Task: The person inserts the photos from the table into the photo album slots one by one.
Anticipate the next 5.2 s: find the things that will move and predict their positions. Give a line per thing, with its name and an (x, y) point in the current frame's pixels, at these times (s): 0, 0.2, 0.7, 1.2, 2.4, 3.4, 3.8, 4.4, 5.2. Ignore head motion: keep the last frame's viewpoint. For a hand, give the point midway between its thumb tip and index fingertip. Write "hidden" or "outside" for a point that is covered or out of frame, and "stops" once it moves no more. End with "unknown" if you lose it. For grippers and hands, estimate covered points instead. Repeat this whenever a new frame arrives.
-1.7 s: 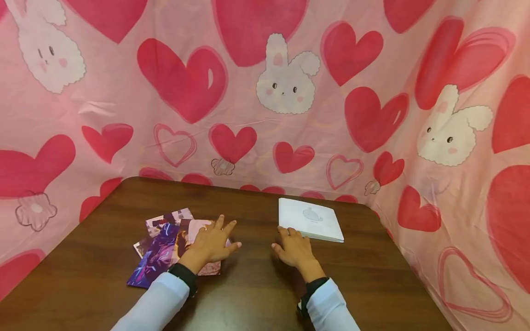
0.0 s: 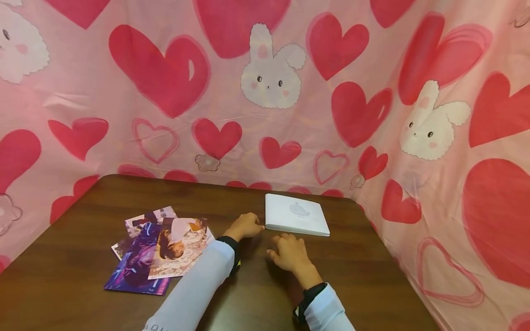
white photo album with whale cover: (296, 214) (296, 214) (296, 214) (296, 214) (294, 215) (294, 215) (294, 212) (283, 219) (267, 255)
left hand: (258, 228) (261, 228) (266, 223) (264, 225) (267, 222) (267, 227) (265, 220) (254, 231) (237, 274)
right hand: (267, 249) (266, 250) (269, 251) (268, 252) (267, 257) (271, 254) (270, 253) (280, 250) (284, 253)

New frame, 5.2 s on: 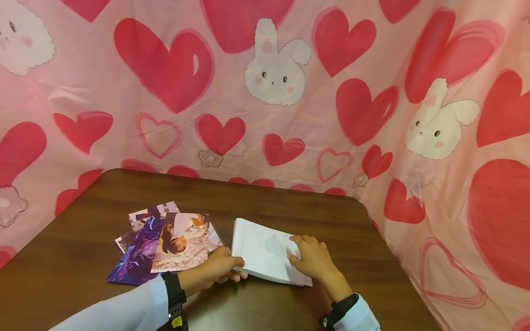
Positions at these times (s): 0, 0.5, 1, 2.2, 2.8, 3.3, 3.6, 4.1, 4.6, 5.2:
white photo album with whale cover: (269, 252) (265, 264) (264, 265) (271, 265) stops
left hand: (239, 270) (229, 286) (227, 285) (239, 279) (251, 295) (250, 292) (252, 292) (252, 291) (262, 284) (273, 285)
right hand: (286, 250) (282, 253) (284, 256) (290, 264) (307, 265) (312, 271) stops

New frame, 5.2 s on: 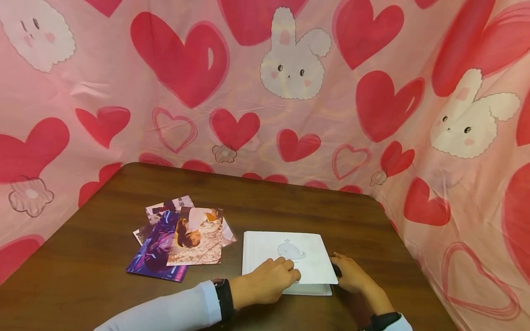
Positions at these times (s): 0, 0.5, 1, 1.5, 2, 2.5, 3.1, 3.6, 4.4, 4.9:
white photo album with whale cover: (286, 263) (284, 259) (282, 258) (274, 256) (263, 253) (249, 254) (242, 259) (240, 262) stops
left hand: (286, 285) (289, 252) (282, 231) (246, 201) (209, 204) (175, 232) (162, 249) (160, 263) (164, 267) (179, 258)
right hand: (326, 274) (325, 273) (325, 272) (325, 273) (324, 270) (318, 270) (318, 271) stops

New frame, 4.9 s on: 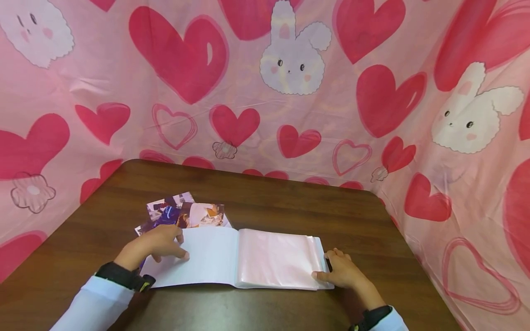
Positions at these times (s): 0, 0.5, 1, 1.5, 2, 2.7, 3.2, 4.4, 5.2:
photo of woman with cherry blossoms: (201, 219) (201, 219) (201, 219) (202, 220) (202, 219) (199, 216) (197, 205) (204, 214) (201, 232)
left hand: (180, 254) (186, 235) (186, 219) (181, 219) (181, 215) (175, 212) (171, 193) (189, 194) (196, 210)

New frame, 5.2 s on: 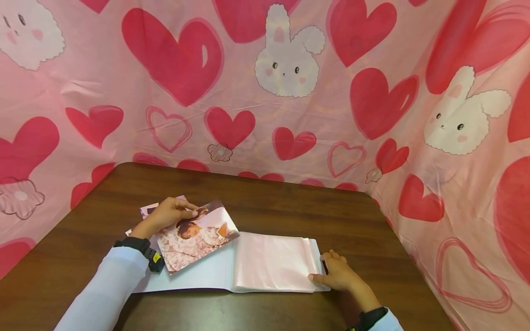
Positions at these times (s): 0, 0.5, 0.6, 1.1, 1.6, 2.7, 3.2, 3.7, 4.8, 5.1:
photo of woman with cherry blossoms: (196, 235) (196, 241) (196, 242) (196, 243) (197, 246) (202, 250) (205, 254) (204, 257) (217, 256) (223, 255)
left hand: (191, 213) (193, 219) (193, 219) (193, 221) (197, 223) (183, 232) (188, 232) (190, 232) (196, 232) (201, 233)

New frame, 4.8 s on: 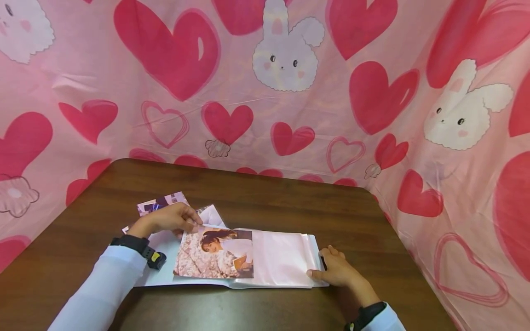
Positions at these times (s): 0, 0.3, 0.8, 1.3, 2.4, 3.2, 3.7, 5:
photo of woman with cherry blossoms: (215, 254) (222, 253) (230, 253) (236, 253) (250, 256) (259, 258) (265, 259) (272, 259)
left hand: (194, 230) (199, 230) (205, 230) (209, 230) (219, 234) (228, 234) (231, 232) (239, 237)

